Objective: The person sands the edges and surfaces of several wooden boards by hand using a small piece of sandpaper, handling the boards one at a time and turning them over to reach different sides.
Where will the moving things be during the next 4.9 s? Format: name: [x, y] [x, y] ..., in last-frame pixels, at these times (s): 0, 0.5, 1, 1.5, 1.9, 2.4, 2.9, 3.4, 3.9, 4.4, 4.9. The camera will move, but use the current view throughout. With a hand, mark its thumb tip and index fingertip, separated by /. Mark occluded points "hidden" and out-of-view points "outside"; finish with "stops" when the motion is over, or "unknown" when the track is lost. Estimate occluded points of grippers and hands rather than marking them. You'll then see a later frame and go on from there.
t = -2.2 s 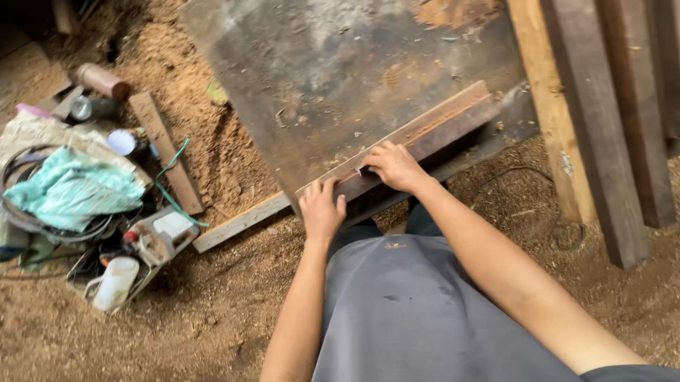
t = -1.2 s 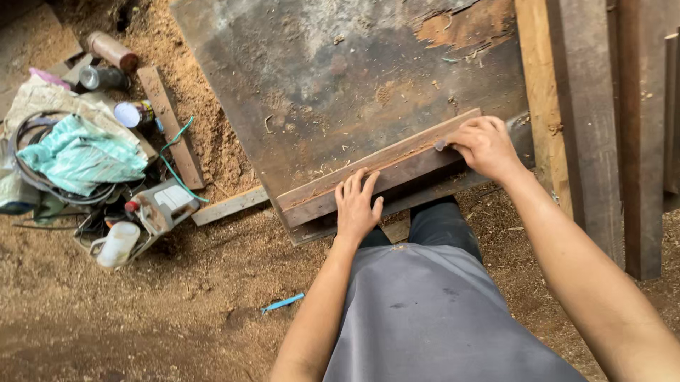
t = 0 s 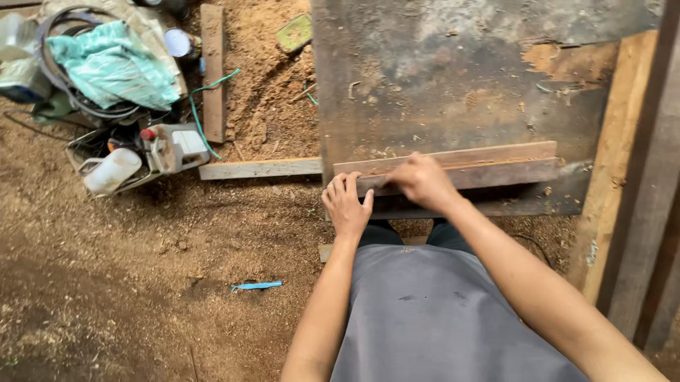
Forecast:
long reddish-brown wooden board: [446, 170] [441, 172] [443, 175] [445, 170] [438, 172] [439, 170] [437, 168] [432, 170] [424, 172] [425, 172] [430, 173]
small piece of sandpaper: [385, 183] [375, 134] [358, 167] [355, 166] [390, 136] [429, 140] [461, 138] [476, 149] [473, 154] [479, 143] [470, 152]
left hand: [372, 193]/[357, 174] [353, 204]/[338, 176] [353, 199]/[337, 173] [351, 197]/[335, 169] [375, 198]/[360, 171] [406, 192]/[393, 159] [429, 195]/[424, 159] [440, 191]/[443, 159] [438, 192]/[450, 161] [433, 189]/[450, 162] [435, 193]/[443, 163]
right hand: [403, 181]/[391, 178] [382, 137]/[379, 130] [363, 162]/[358, 155] [360, 164]/[356, 157] [395, 142]/[390, 136] [434, 135]/[432, 129] [470, 132]/[465, 127] [481, 146]/[479, 139] [482, 154]/[475, 146] [485, 141]/[480, 135] [473, 150]/[470, 143]

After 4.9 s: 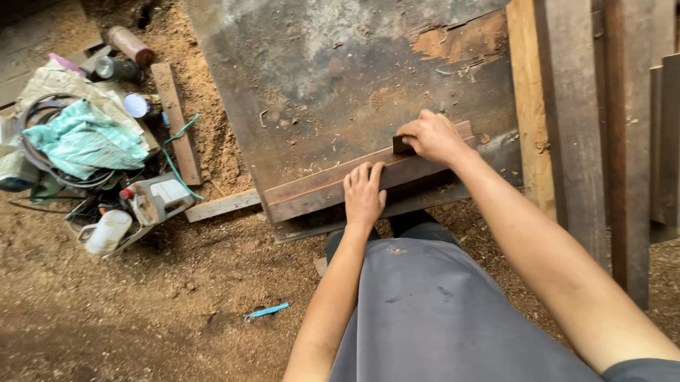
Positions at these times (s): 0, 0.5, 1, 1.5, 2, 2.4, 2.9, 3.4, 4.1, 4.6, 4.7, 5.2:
long reddish-brown wooden board: [370, 174] [367, 170] [368, 175] [369, 173] [362, 176] [360, 173] [358, 173] [359, 164] [360, 154] [347, 145] stops
small piece of sandpaper: [403, 144] [406, 127] [444, 110] [468, 118] [442, 131] [439, 115] [446, 119] [469, 114] [428, 106] [397, 123] [402, 121] [387, 139]
left hand: [381, 192]/[377, 162] [378, 190]/[377, 161] [378, 194]/[379, 163] [372, 194]/[376, 161] [368, 197]/[371, 164] [366, 194]/[370, 163] [366, 192]/[370, 161] [365, 182]/[365, 150] [369, 170]/[370, 140] [351, 158]/[352, 123] stops
right hand: [405, 141]/[400, 135] [416, 123]/[407, 118] [455, 114]/[447, 109] [469, 122]/[467, 115] [442, 127]/[434, 122] [443, 116]/[436, 109] [451, 113]/[445, 108] [477, 128]/[476, 119] [426, 122]/[415, 106] [388, 142]/[373, 126] [395, 137]/[380, 123] [389, 158]/[375, 150]

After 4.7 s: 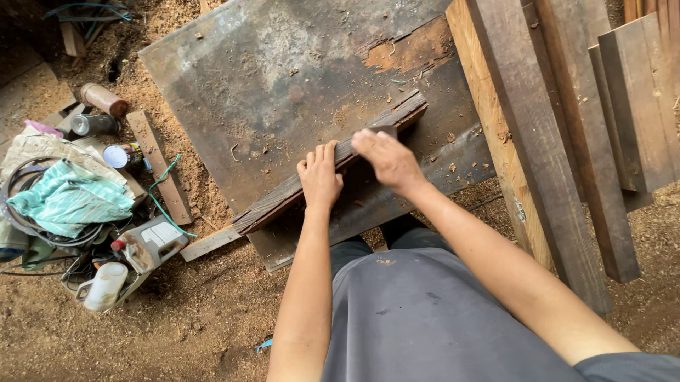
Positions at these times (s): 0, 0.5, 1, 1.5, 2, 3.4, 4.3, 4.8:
long reddish-brown wooden board: [331, 164] [333, 164] [357, 189] [363, 197] [360, 195] [360, 193] [361, 193] [366, 189]
small piece of sandpaper: [380, 134] [369, 153] [427, 132] [435, 134] [426, 140] [427, 147] [429, 144] [379, 175]
left hand: [336, 175]/[335, 142] [338, 175]/[337, 143] [371, 200]/[359, 166] [382, 210]/[368, 172] [378, 211]/[368, 173] [378, 209]/[367, 171] [381, 208]/[369, 169] [364, 227]/[350, 199]
right hand: [376, 150]/[360, 139] [373, 170]/[359, 165] [432, 150]/[425, 137] [438, 148]/[431, 138] [417, 151]/[409, 149] [419, 159]/[417, 151] [440, 153]/[436, 144] [384, 187]/[375, 183]

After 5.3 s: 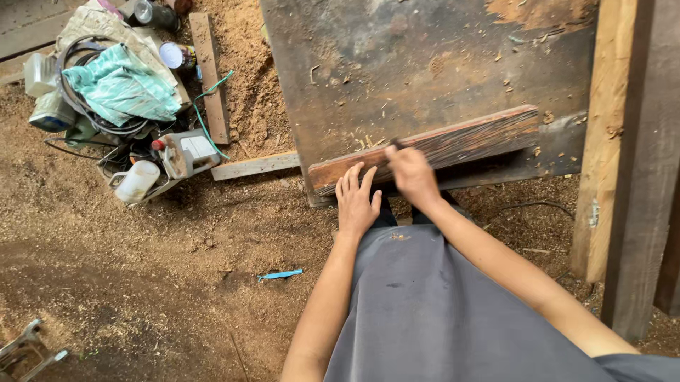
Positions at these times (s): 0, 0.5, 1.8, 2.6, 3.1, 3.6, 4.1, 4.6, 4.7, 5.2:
long reddish-brown wooden board: [425, 151] [414, 154] [404, 159] [409, 149] [411, 126] [404, 125] [400, 123] stops
small piece of sandpaper: [396, 144] [351, 164] [412, 143] [372, 163] [372, 122] [348, 128] [352, 127] [343, 131] [342, 130] [360, 131]
left hand: [378, 195]/[372, 170] [321, 199]/[313, 178] [316, 197]/[299, 182] [334, 193]/[338, 148] [332, 161]/[330, 133] [323, 161]/[326, 133] [322, 161]/[326, 135] [321, 160]/[324, 134] [323, 160]/[324, 132] [332, 147]/[331, 138]
right hand: [393, 162]/[387, 151] [344, 180]/[342, 169] [399, 156]/[392, 148] [375, 183]/[366, 174] [371, 137]/[363, 130] [349, 140]/[344, 131] [352, 145]/[345, 136] [342, 147]/[339, 142] [345, 142]/[342, 137] [363, 146]/[358, 140]

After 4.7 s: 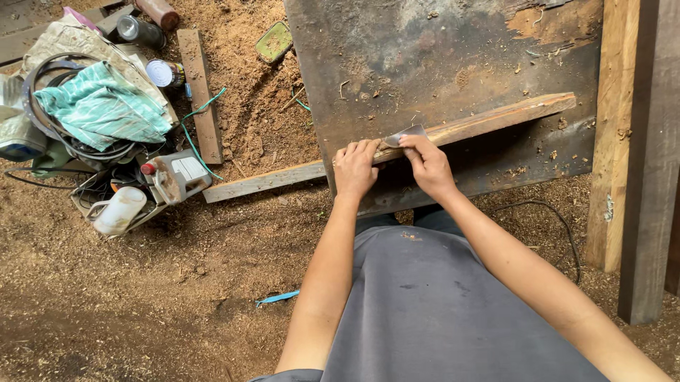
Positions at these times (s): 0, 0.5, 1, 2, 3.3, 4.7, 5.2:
long reddish-brown wooden board: [455, 129] [455, 132] [457, 135] [457, 134] [453, 133] [452, 132] [448, 142]
small piece of sandpaper: [404, 137] [426, 137] [428, 140] [437, 133] [399, 141] [403, 143] [444, 135]
left hand: [373, 167]/[377, 140] [387, 154]/[385, 145] [372, 144]/[370, 137] [386, 176]/[373, 144] [370, 172]/[369, 147] [370, 172]/[371, 148] [403, 169]/[392, 127]
right hand: [407, 149]/[404, 144] [428, 152]/[424, 146] [427, 155]/[424, 149] [434, 144]/[426, 141] [395, 153]/[387, 149] [397, 160]/[392, 153] [444, 148]/[436, 141]

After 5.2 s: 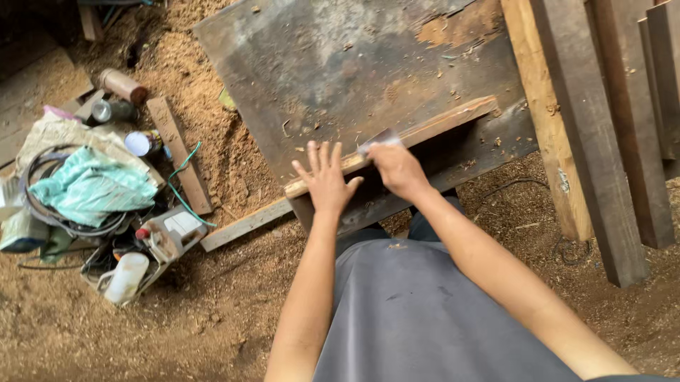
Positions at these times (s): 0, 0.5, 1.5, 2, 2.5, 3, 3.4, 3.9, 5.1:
long reddish-brown wooden board: [393, 145] [395, 143] [399, 140] [395, 142] [396, 142] [395, 143] [393, 145] [395, 145] [411, 160]
small piece of sandpaper: [380, 142] [471, 112] [477, 95] [471, 98] [474, 97] [460, 103] [467, 99] [463, 102] [439, 151]
left hand: [359, 179]/[337, 144] [380, 169]/[365, 142] [414, 154]/[400, 129] [414, 155]/[400, 129] [414, 155]/[401, 129] [412, 157]/[400, 130] [409, 158]/[399, 131] [404, 157]/[401, 132] [419, 169]/[419, 144]
right hand: [384, 154]/[374, 150] [472, 125]/[466, 118] [478, 88]/[471, 85] [471, 89]/[463, 88] [472, 88]/[463, 85] [457, 93]/[448, 92] [464, 91]/[455, 88] [463, 94]/[454, 90] [440, 139]/[431, 136]

